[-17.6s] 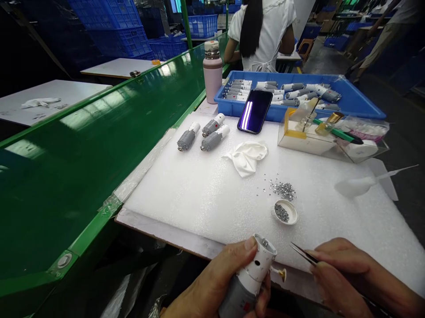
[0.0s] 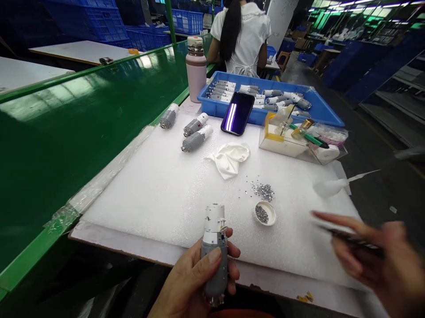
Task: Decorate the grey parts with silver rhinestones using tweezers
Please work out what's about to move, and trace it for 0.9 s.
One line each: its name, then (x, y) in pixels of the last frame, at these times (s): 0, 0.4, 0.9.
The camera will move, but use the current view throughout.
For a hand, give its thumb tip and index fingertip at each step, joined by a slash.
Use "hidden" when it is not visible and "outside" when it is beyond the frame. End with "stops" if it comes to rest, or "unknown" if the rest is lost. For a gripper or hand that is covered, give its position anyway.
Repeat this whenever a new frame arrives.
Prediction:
grey and white cylindrical part: (214, 253) (212, 245) (214, 244)
metal tweezers: (352, 239) (351, 254) (287, 210)
white cap of rhinestones: (264, 213) (264, 213) (259, 196)
right hand: (351, 226)/(307, 220) (302, 234)/(291, 217) (268, 206)/(267, 178)

